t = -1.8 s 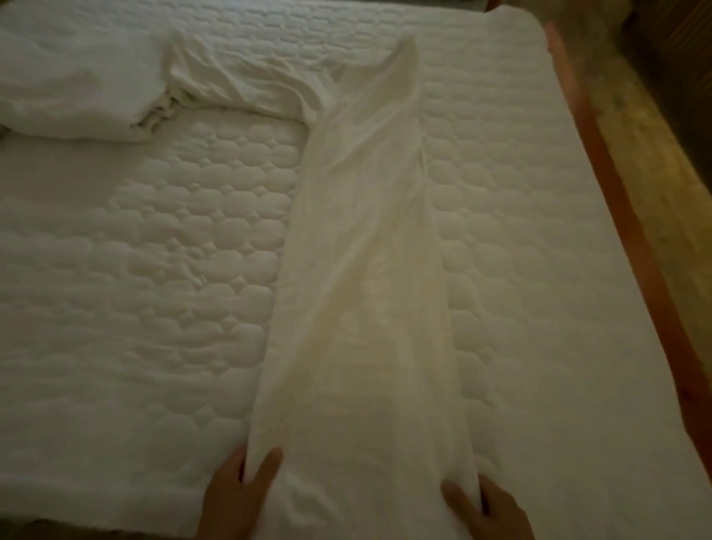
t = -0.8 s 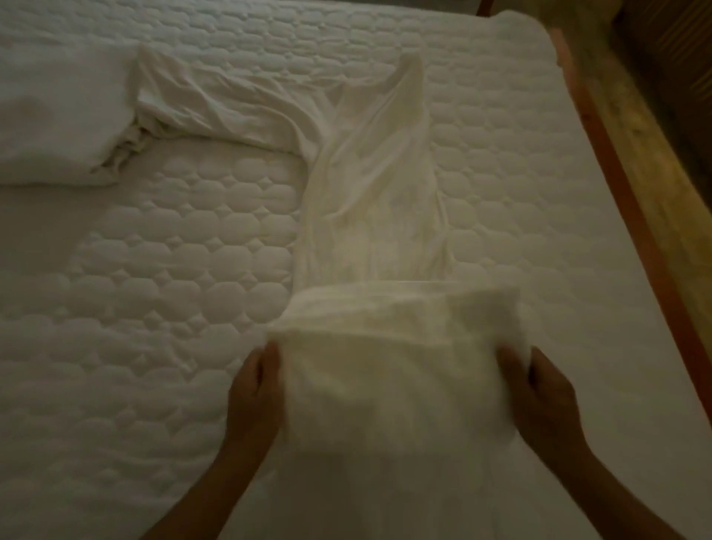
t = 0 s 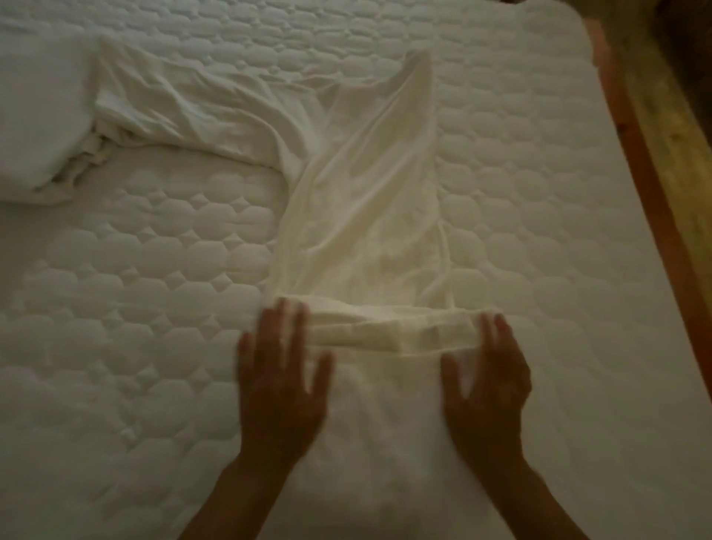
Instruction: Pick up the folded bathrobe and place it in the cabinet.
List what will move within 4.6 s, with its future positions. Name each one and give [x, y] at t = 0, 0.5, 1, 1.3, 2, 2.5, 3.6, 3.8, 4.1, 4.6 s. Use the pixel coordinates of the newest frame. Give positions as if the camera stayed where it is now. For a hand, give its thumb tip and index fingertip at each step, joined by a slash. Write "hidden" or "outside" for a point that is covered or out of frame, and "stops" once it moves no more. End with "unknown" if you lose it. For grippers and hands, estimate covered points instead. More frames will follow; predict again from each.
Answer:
white bathrobe: [367, 301] [360, 241] [344, 141] [315, 128] [363, 207] [365, 208] [362, 291] [361, 299] [363, 301] [371, 209]
left hand: [325, 352]/[300, 305] [327, 358]/[303, 323] [200, 152]/[187, 157] [134, 37]/[142, 64] [347, 105]/[343, 98] [345, 127]/[341, 96] [291, 392]/[258, 363] [250, 405]/[251, 362] [237, 429]/[270, 390] [254, 196]/[253, 181]
right hand: [445, 355]/[479, 317] [389, 361]/[409, 326] [292, 195]/[315, 160] [137, 55]/[184, 43] [384, 109]/[395, 120] [379, 109]/[402, 70] [444, 383]/[448, 369] [467, 438]/[479, 360] [464, 473]/[458, 408] [471, 259]/[507, 230]

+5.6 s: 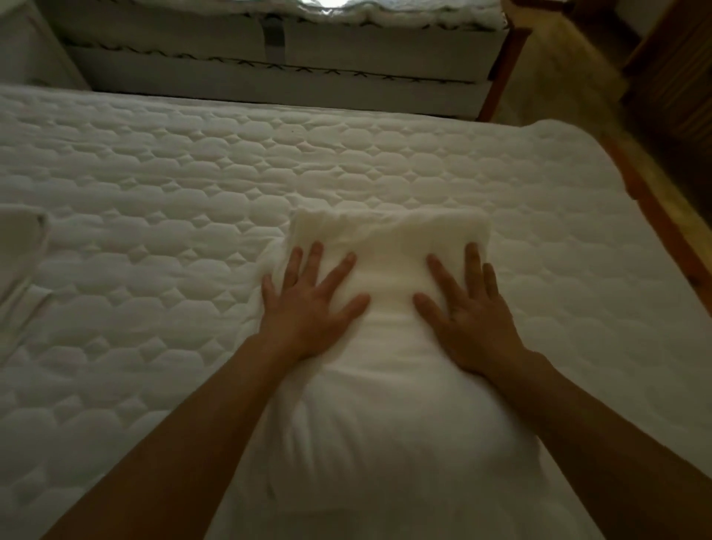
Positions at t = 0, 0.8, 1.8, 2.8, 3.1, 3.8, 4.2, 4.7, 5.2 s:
white bathrobe: [395, 351] [383, 358] outside outside outside hidden hidden hidden hidden
left hand: [366, 295]/[351, 251] [320, 302]/[274, 298] outside outside outside unknown
right hand: [418, 298]/[432, 256] [442, 329]/[502, 314] outside outside outside unknown

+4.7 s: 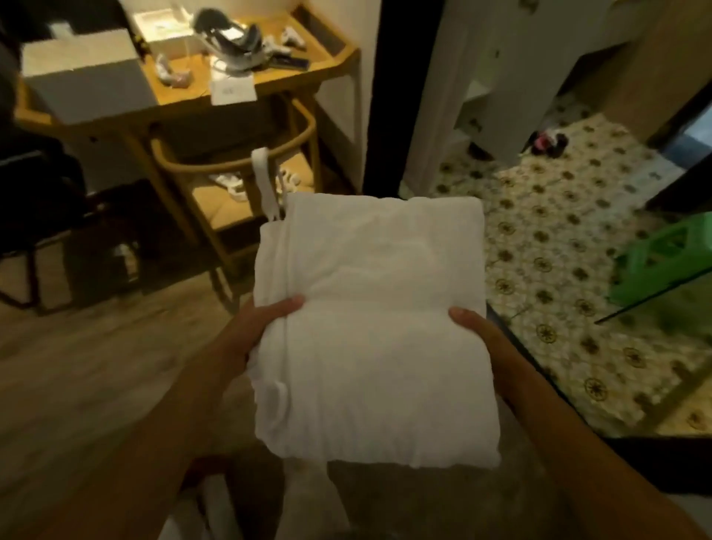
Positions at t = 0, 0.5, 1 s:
white bathrobe: [376, 328] [522, 149] [568, 60]
left hand: [302, 292]/[286, 284] [484, 109]/[461, 126] [534, 44]/[512, 66]
right hand: [451, 315]/[439, 304] [580, 133]/[560, 157] [613, 30]/[593, 59]

